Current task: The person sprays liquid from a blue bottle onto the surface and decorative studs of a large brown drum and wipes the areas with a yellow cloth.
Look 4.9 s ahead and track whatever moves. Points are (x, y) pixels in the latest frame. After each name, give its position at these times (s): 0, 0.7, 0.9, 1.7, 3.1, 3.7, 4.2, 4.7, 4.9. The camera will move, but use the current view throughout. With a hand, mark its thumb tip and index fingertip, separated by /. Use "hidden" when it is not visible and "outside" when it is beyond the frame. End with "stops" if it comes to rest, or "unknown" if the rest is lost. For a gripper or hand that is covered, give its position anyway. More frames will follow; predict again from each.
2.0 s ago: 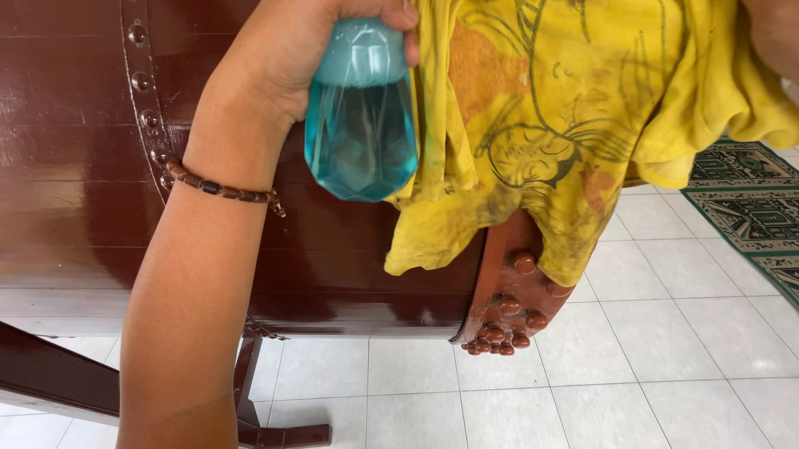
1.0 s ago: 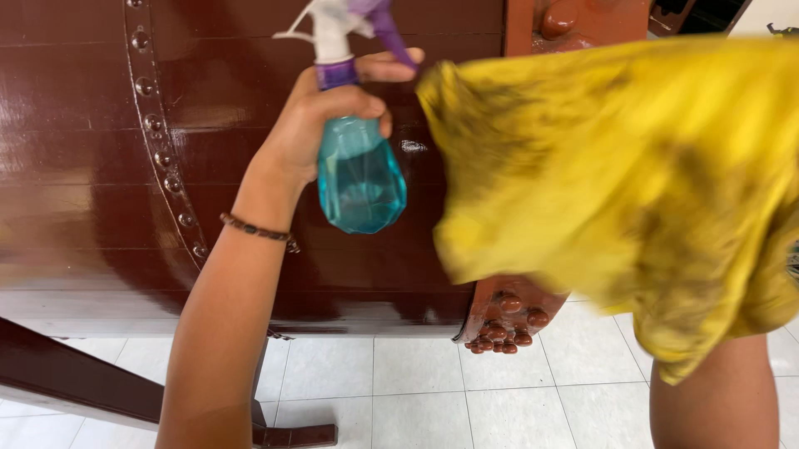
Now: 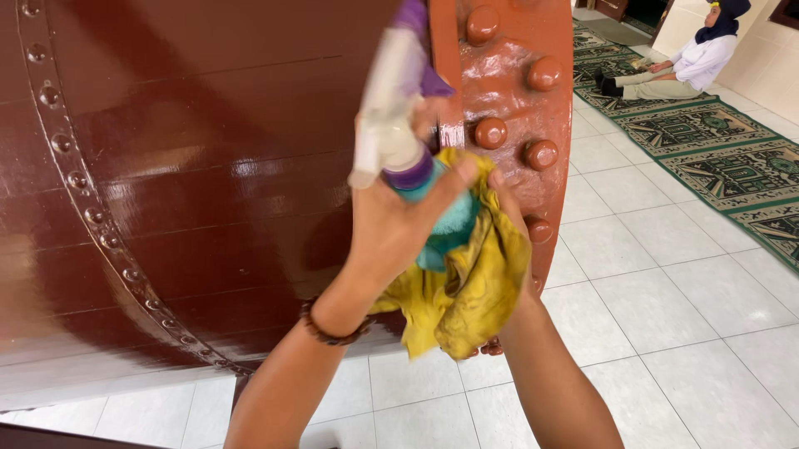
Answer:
blue spray bottle: (427, 193) (473, 225) (486, 230) (441, 316) (426, 293) (430, 289) (433, 284) (443, 286) (447, 289)
yellow cloth: (472, 268) (679, 291) (679, 265) (527, 122) (535, 156) (508, 160) (511, 184) (534, 203) (520, 193)
left hand: (460, 164)/(413, 100) (511, 206)/(491, 148) (519, 205)/(497, 163) (461, 297)/(453, 234) (451, 283)/(447, 222) (449, 277)/(447, 221) (460, 271)/(458, 211) (468, 277)/(464, 226) (471, 281)/(465, 222)
right hand: (500, 164)/(451, 150) (755, 261)/(702, 254) (759, 226)/(703, 222) (482, 94)/(504, 70) (521, 120)/(529, 98) (517, 120)/(519, 105) (518, 141)/(528, 125) (542, 176)/(551, 157) (532, 150)/(538, 132)

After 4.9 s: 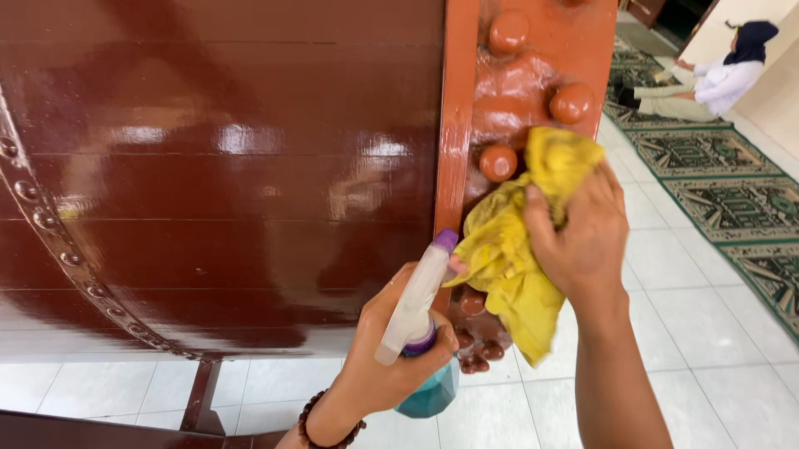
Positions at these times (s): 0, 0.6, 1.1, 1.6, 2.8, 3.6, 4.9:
blue spray bottle: (421, 344) (422, 350) (410, 358) (392, 359) (389, 382) (397, 373) (486, 367)
yellow cloth: (524, 239) (533, 244) (515, 260) (470, 239) (498, 297) (502, 299) (527, 284)
left hand: (449, 339)/(455, 269) (449, 343)/(450, 265) (433, 351)/(430, 287) (415, 343)/(405, 297) (415, 369)/(414, 307) (421, 370)/(420, 301) (509, 351)/(491, 293)
right hand: (547, 195)/(558, 176) (483, 233)/(499, 213) (492, 263)/(510, 251) (425, 231)/(453, 204) (498, 291)/(503, 287) (499, 298)/(505, 284) (508, 312)/(511, 289)

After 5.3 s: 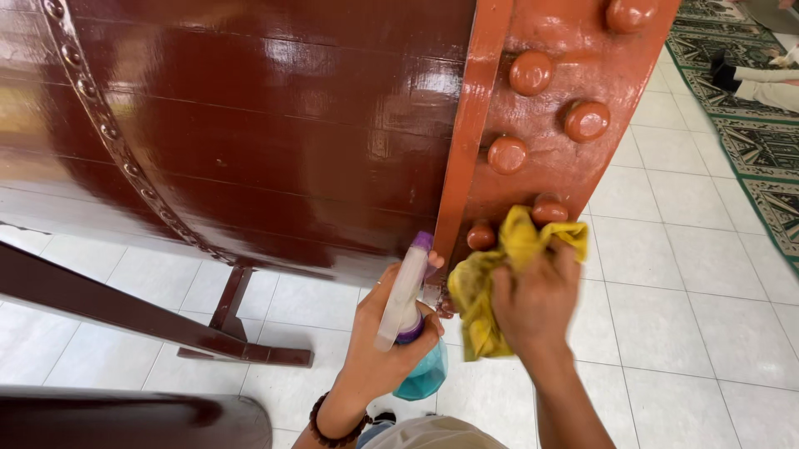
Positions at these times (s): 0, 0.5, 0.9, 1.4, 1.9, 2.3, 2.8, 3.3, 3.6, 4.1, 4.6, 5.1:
blue spray bottle: (412, 334) (387, 339) (379, 340) (392, 334) (394, 329) (394, 333) (388, 331) (385, 340) (377, 334) (358, 327) (371, 349) (399, 363)
yellow cloth: (509, 272) (457, 286) (460, 303) (478, 306) (465, 305) (485, 300) (484, 325) (462, 334) (446, 335) (440, 313) (464, 295) (536, 246)
left hand: (441, 320)/(435, 255) (410, 330)/(415, 267) (404, 336)/(412, 274) (419, 325)/(426, 263) (419, 321)/(423, 263) (420, 328)/(423, 265) (416, 326)/(420, 264) (411, 332)/(415, 269) (400, 331)/(405, 268) (375, 326)/(380, 273) (390, 348)/(403, 300) (422, 364)/(441, 312)
right hand: (496, 270)/(507, 249) (430, 309)/(445, 286) (450, 317)/(461, 299) (468, 315)/(483, 293) (461, 312)/(472, 294) (459, 314)/(470, 294) (489, 336)/(502, 317) (464, 336)/(469, 315) (439, 359)/(435, 342) (439, 333)/(446, 317) (460, 319)/(462, 300) (539, 261)/(552, 230)

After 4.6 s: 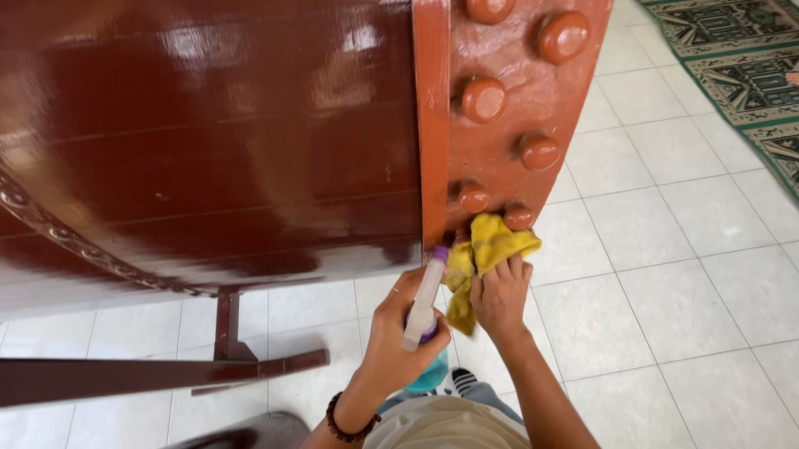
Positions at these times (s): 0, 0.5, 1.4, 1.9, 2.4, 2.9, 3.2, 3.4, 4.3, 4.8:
blue spray bottle: (424, 334) (458, 339) (562, 280) (541, 246) (565, 216) (611, 217) (575, 219) (527, 220) (397, 83) (381, 31)
yellow cloth: (484, 257) (554, 190) outside outside (688, 8) (687, 139) (724, 85) (763, 18) outside (543, 83)
left hand: (442, 327)/(442, 277) (479, 333)/(483, 279) (582, 266)/(575, 217) (557, 232)/(553, 182) (590, 211)/(582, 131) (645, 206)/(636, 129) (617, 190)/(612, 107) (562, 193)/(549, 108) (435, 1)/outside outside
right hand: (487, 281)/(485, 262) (559, 204)/(567, 171) outside outside (706, 28)/(696, 5) outside/(737, 36) outside outside (625, 21)/outside (567, 93)/(601, 69)

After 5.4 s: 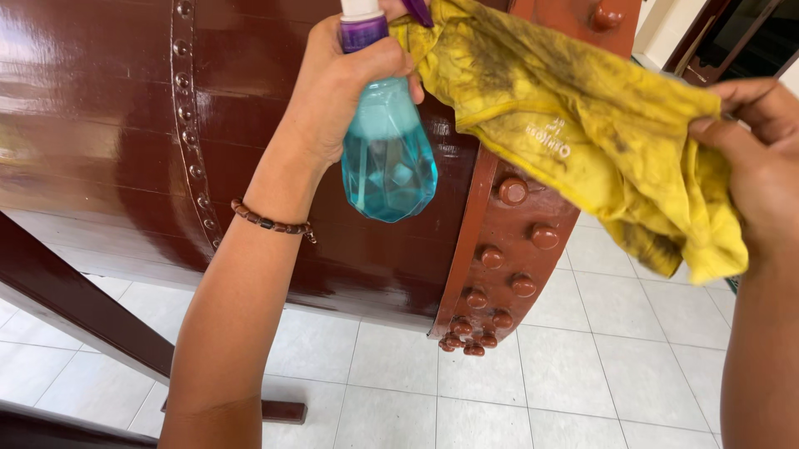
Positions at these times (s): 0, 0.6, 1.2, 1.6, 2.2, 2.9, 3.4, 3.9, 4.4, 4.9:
blue spray bottle: (381, 110) (359, 113) (350, 121) (388, 107) (351, 112) (358, 135) (438, 232) (458, 200) (457, 204) (468, 233)
yellow cloth: (587, 131) (541, 125) (539, 153) (512, 193) (548, 185) (598, 199) (551, 176) (570, 187) (585, 207) (573, 238)
left hand: (400, 54)/(412, 30) (372, 64)/(396, 34) (362, 64)/(371, 37) (414, 49)/(411, 52) (352, 44)/(365, 47) (371, 91)/(397, 49) (469, 217)/(505, 179) (482, 174)/(512, 111) (477, 184)/(492, 122) (487, 218)/(496, 157)
right hand: (694, 129)/(703, 107) (609, 140)/(634, 114) (731, 68)/(719, 66) (677, 151)/(644, 164) (617, 157)/(630, 147) (710, 150)/(699, 137) (526, 210)/(545, 159) (541, 189)/(554, 168) (585, 174)/(598, 154) (585, 222)/(596, 195)

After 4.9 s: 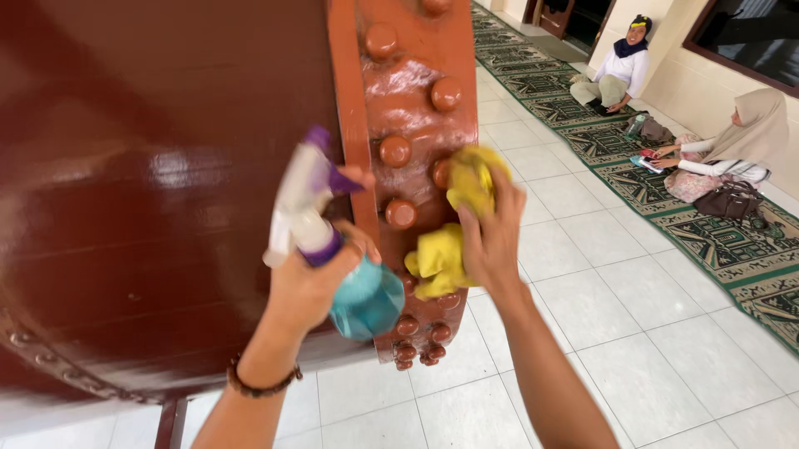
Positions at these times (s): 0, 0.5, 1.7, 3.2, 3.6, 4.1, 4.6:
blue spray bottle: (343, 268) (347, 312) (330, 350) (313, 365) (316, 373) (315, 382) (319, 386)
yellow cloth: (462, 224) (480, 276) (403, 275) (356, 261) (354, 248) (343, 219) (336, 187)
left hand: (359, 246)/(347, 176) (372, 297)/(369, 237) (354, 334)/(332, 268) (333, 350)/(310, 284) (337, 349)/(315, 283) (335, 364)/(314, 298) (336, 366)/(315, 300)
right hand: (468, 205)/(470, 176) (482, 231)/(477, 214) (402, 281)/(389, 254) (349, 225)/(398, 203) (343, 205)/(390, 183) (333, 148)/(385, 109) (328, 122)/(378, 105)

